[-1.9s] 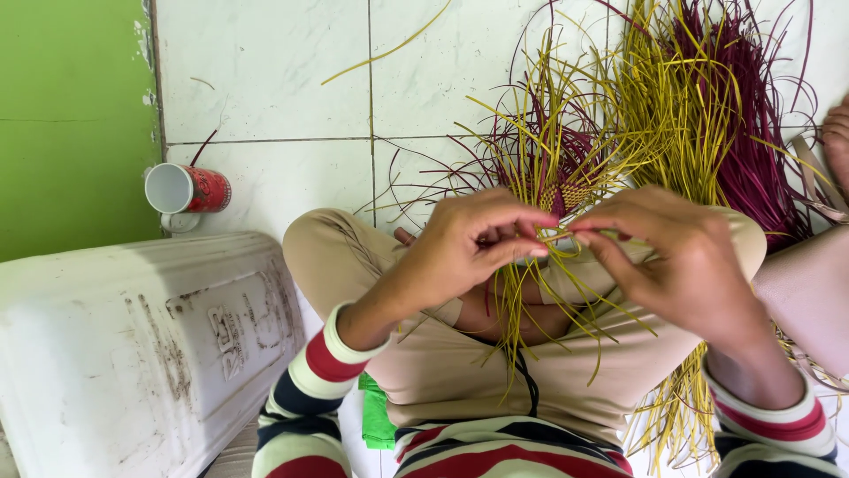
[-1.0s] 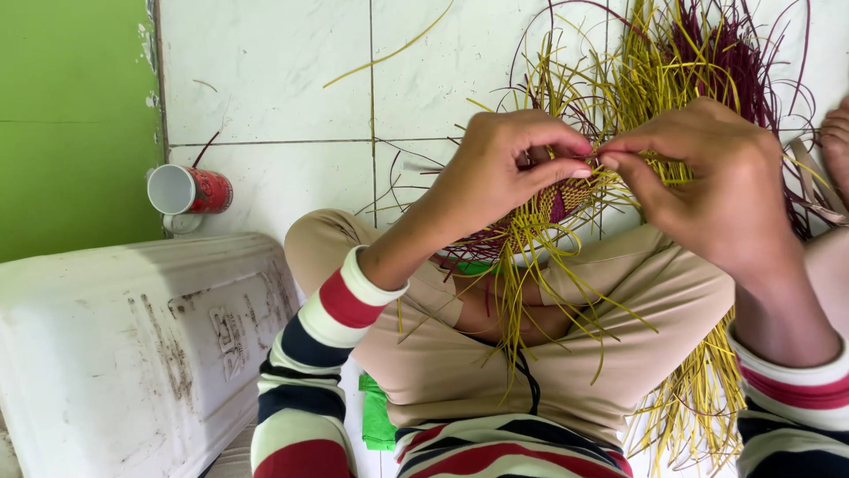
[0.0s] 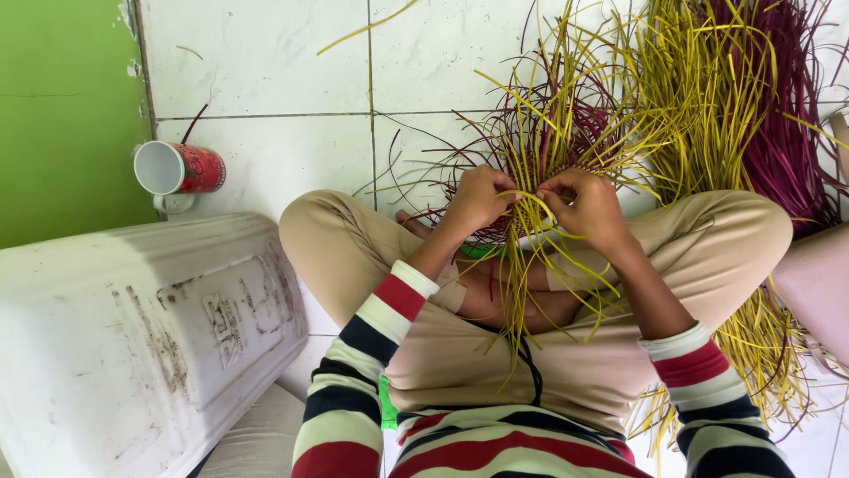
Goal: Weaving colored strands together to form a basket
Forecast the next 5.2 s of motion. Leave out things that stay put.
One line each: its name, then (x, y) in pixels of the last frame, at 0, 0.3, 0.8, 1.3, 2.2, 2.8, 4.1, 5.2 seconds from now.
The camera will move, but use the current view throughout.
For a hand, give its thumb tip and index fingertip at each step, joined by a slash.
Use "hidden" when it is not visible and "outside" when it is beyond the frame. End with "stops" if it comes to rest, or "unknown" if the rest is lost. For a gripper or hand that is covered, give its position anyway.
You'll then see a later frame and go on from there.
left hand: (519, 193)/(519, 191) (527, 195)/(529, 191) (527, 200)/(531, 195) (522, 195)/(526, 192) (524, 197)/(528, 196) (523, 196)/(527, 195) (542, 208)/(532, 210) (534, 201)/(534, 200)
right hand: (544, 195)/(543, 191) (557, 194)/(554, 191) (541, 191)/(540, 189) (548, 209)/(537, 209) (537, 205)/(533, 198) (542, 212)/(533, 206) (547, 192)/(546, 194) (550, 195)/(554, 190)

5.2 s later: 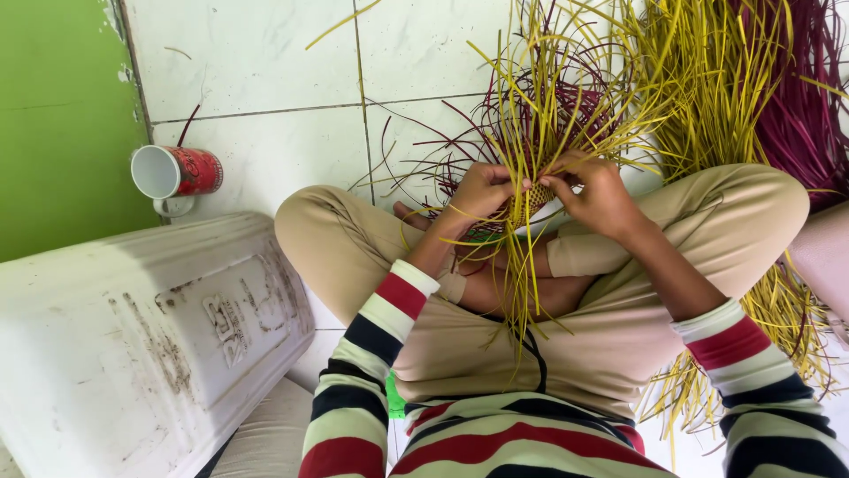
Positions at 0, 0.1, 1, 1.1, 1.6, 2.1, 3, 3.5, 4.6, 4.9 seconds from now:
left hand: (529, 187)/(530, 186) (527, 188)/(529, 187) (534, 191)/(533, 186) (533, 189)/(532, 184) (537, 191)/(531, 193) (532, 190)/(530, 188) (540, 183)/(534, 186) (538, 198)/(531, 193) (530, 199)/(524, 184) (504, 201)/(504, 198)
right hand: (544, 180)/(547, 174) (546, 184)/(549, 173) (537, 182)/(538, 177) (537, 187)/(537, 182) (540, 180)/(537, 176) (544, 197)/(539, 196) (529, 229)/(530, 227) (555, 334)/(550, 341) (482, 246)/(481, 241) (486, 255)/(483, 250)

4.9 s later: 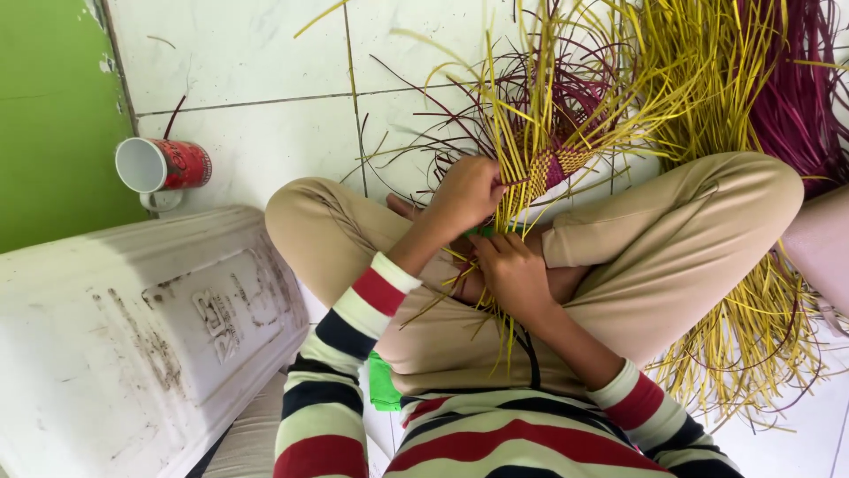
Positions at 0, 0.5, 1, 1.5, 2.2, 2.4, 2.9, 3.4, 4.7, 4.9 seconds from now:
left hand: (498, 194)/(498, 191) (502, 189)/(499, 188) (499, 186)/(498, 184) (500, 185)/(503, 182) (506, 189)/(505, 184) (508, 188)/(509, 184) (518, 198)/(510, 191) (512, 193)/(514, 189) stops
right hand: (480, 249)/(477, 244) (478, 249)/(476, 245) (480, 250)/(478, 246) (492, 246)/(486, 238) (506, 178)/(516, 176) (510, 196)/(510, 187) (512, 175)/(522, 173) (522, 198)/(518, 193) (526, 207)/(519, 204) (522, 196)/(514, 190)

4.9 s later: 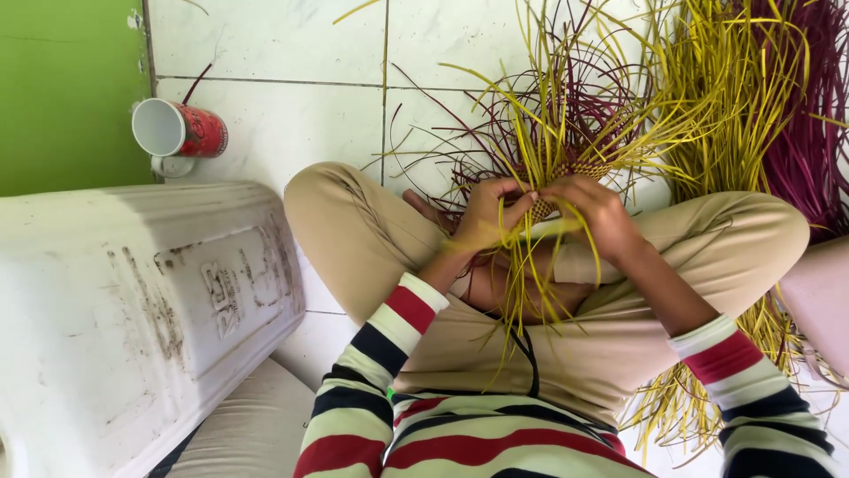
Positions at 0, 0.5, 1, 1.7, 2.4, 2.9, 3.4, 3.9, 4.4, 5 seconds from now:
right hand: (549, 201)/(542, 195) (547, 210)/(541, 207) (543, 192)/(543, 189) (553, 175)/(548, 173) (551, 194)/(557, 187) (549, 186)/(546, 177) (556, 195)/(563, 190) (562, 184)/(561, 181) (552, 177)/(554, 174) (555, 216)/(541, 217)

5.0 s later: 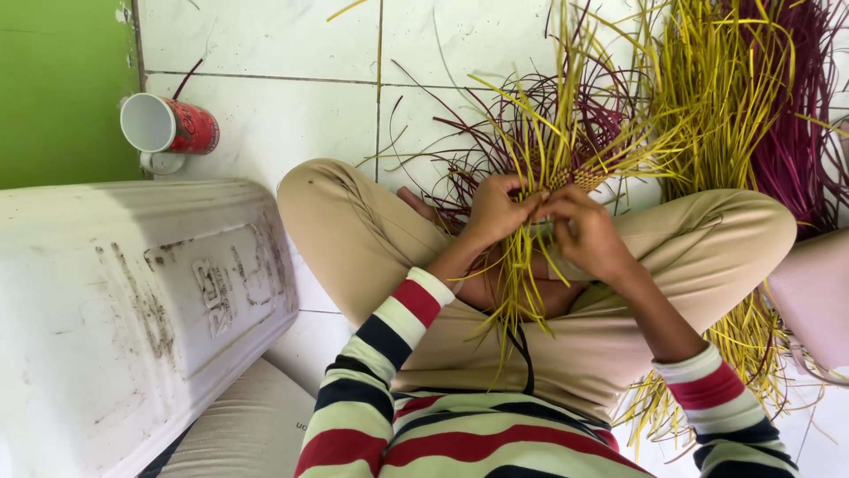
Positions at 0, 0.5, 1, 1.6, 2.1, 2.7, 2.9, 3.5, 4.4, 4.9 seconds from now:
left hand: (546, 193)/(541, 191) (550, 195)/(536, 187) (551, 194)/(546, 187) (529, 184)/(517, 175) (514, 186)/(514, 181) (520, 191)/(523, 186) (520, 191)/(522, 187) (518, 198)/(519, 189) (530, 197)/(525, 189) (531, 193)/(529, 190)
right hand: (551, 214)/(536, 215) (553, 197)/(547, 186) (539, 214)/(530, 212) (543, 244)/(534, 229) (531, 208)/(530, 189) (535, 199)/(532, 184) (533, 202)/(527, 180) (533, 196)/(540, 193) (527, 183)/(538, 183) (549, 210)/(539, 201)

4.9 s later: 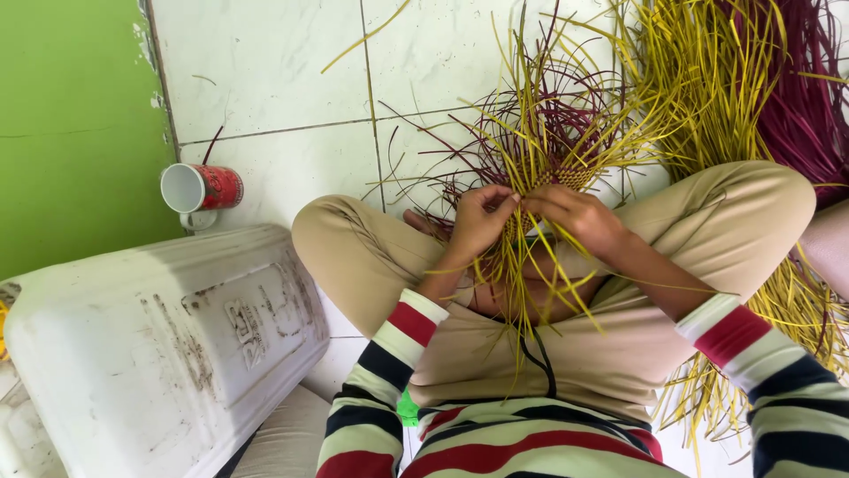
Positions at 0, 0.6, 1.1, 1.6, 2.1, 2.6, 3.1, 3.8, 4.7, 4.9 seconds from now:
yellow and maroon woven basket: (547, 173) (550, 171) (549, 170) (547, 173) (547, 174) (549, 172) (545, 170) (529, 144) (525, 120) (522, 119)
left hand: (520, 198)/(519, 196) (521, 196)/(518, 200) (531, 194)/(525, 196) (529, 197)/(522, 208) (530, 190)/(527, 186) (529, 193)/(521, 200) (526, 191)/(527, 192) (496, 140)/(510, 158) (473, 126)/(457, 116) (471, 124)/(456, 114)
right hand: (535, 212)/(526, 205) (534, 213)/(529, 204) (528, 186)/(538, 184) (535, 189)/(536, 185) (537, 197)/(538, 195) (537, 183)/(541, 182) (534, 186)/(537, 182) (660, 151)/(632, 121) (580, 111)/(609, 96) (589, 139)/(621, 94)

